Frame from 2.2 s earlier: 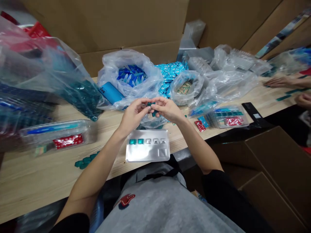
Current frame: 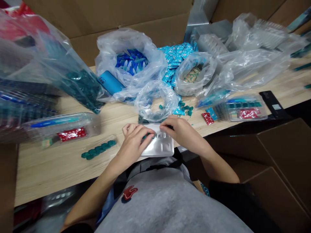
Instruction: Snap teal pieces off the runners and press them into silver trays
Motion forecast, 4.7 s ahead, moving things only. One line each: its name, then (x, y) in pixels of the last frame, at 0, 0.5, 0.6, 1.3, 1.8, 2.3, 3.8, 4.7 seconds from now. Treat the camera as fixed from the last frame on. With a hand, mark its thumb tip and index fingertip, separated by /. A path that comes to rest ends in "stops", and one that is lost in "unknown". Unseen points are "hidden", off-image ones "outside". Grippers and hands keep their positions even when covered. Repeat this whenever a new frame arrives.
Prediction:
teal plastic piece: hidden (156, 123) (155, 122) (157, 130) (157, 130) (160, 136) stops
teal plastic piece: hidden hidden hidden hidden hidden hidden (165, 129) (171, 135)
left hand: (153, 135)/(154, 135) (150, 126)/(154, 119) (153, 125)/(157, 120) (154, 134)/(158, 125) (154, 132)/(157, 128) (159, 139)/(159, 139) (158, 123)/(161, 123) (164, 141)/(166, 136)
right hand: (160, 127)/(159, 133) (157, 125)/(149, 108) (156, 124)/(152, 107) (156, 136)/(158, 128) (157, 134)/(151, 128) (159, 139)/(163, 138) (166, 130)/(162, 129) (170, 141)/(165, 131)

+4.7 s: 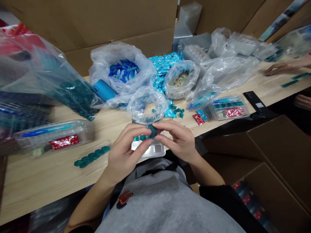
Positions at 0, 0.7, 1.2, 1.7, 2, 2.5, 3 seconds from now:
clear blister tray: (149, 146) (149, 146) (149, 146) (149, 146) (141, 143) (83, 162) (87, 157)
teal plastic piece: (143, 137) (143, 137) (143, 137) (143, 137) (141, 137) (87, 156) (89, 153)
teal plastic piece: (150, 137) (150, 137) (150, 137) (150, 137) (149, 136) (96, 151) (97, 150)
teal plastic piece: (153, 131) (159, 126) (157, 135) (157, 136) (157, 137) (100, 148) (101, 147)
left hand: (150, 139)/(151, 133) (145, 134)/(149, 133) (142, 155)/(143, 156) (139, 156)/(143, 159) (141, 154)/(145, 148) (90, 170)/(98, 160) (96, 163)/(97, 159)
right hand: (155, 137)/(150, 129) (161, 130)/(155, 126) (155, 139)/(156, 136) (169, 144)/(165, 133) (161, 154)/(158, 153) (153, 137)/(145, 136) (151, 124)/(146, 124)

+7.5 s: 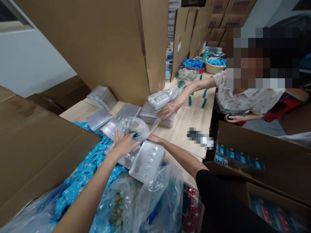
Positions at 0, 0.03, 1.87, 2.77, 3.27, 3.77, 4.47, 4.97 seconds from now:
clear plastic bag: (133, 130) (133, 131) (125, 130) stops
left hand: (138, 142)/(136, 138) (138, 142)/(136, 137) outside unknown
right hand: (140, 133)/(138, 132) (140, 133)/(139, 131) outside outside outside outside unknown

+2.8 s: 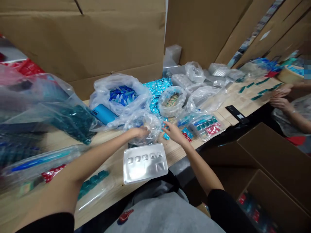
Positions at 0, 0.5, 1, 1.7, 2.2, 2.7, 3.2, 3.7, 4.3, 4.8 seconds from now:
teal plastic piece: hidden hidden (136, 116) (119, 152) hidden hidden hidden hidden hidden hidden
bunch of teal pieces: hidden (140, 115) (151, 124) (150, 139) (158, 142) (150, 153) (151, 157) (151, 160) (152, 151) (153, 145)
right hand: (162, 129)/(161, 122) (150, 111)/(141, 118) (143, 117)/(147, 118) (141, 142)/(140, 139) (150, 145)/(147, 140) (137, 162)/(135, 152) (139, 158)/(132, 155) (139, 160)/(126, 154) (140, 155)/(133, 152) (148, 152)/(143, 140)

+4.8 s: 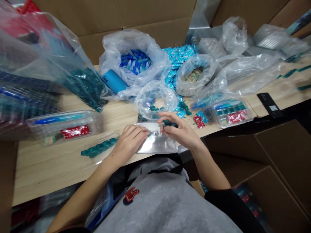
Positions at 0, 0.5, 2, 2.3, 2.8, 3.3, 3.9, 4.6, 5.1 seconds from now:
teal plastic piece: hidden hidden hidden (164, 124) (165, 130) (166, 133) (163, 144) (158, 133) (162, 134)
bunch of teal pieces: (169, 124) (166, 131) (170, 130) (173, 131) (180, 134) hidden hidden hidden hidden
left hand: (146, 137)/(150, 135) (160, 130)/(162, 127) (164, 131)/(170, 126) (162, 127)/(165, 122) (159, 129)/(168, 125) (162, 136)/(168, 133) (156, 143)/(163, 144) (147, 129)/(151, 126) (149, 130)/(153, 128)
right hand: (162, 129)/(157, 116) (159, 136)/(154, 108) (167, 138)/(158, 114) (167, 131)/(161, 118) (169, 129)/(165, 128) (169, 135)/(166, 138) (165, 152)/(160, 154) (161, 133)/(153, 130) (164, 135)/(158, 132)

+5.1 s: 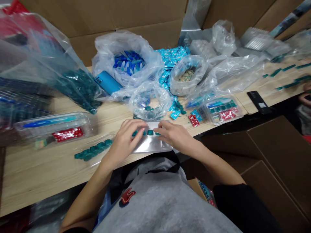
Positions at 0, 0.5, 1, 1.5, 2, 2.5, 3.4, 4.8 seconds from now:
clear blister tray: (152, 139) (152, 139) (152, 139) (152, 139) (152, 139) (152, 139) (148, 139) (93, 149)
teal plastic piece: hidden hidden hidden hidden hidden (135, 134) (130, 136) (74, 156)
left hand: (144, 129)/(147, 127) (161, 132)/(165, 125) (166, 133)/(163, 130) (165, 131)/(162, 132) (154, 137)/(154, 138) (146, 148)/(143, 155) (144, 154)/(149, 152) (97, 149)/(101, 142)
right hand: (159, 134)/(153, 132) (168, 131)/(162, 106) (170, 133)/(166, 131) (169, 130)/(166, 130) (166, 135)/(162, 133) (174, 132)/(171, 129) (167, 158)/(164, 148) (137, 108)/(139, 106)

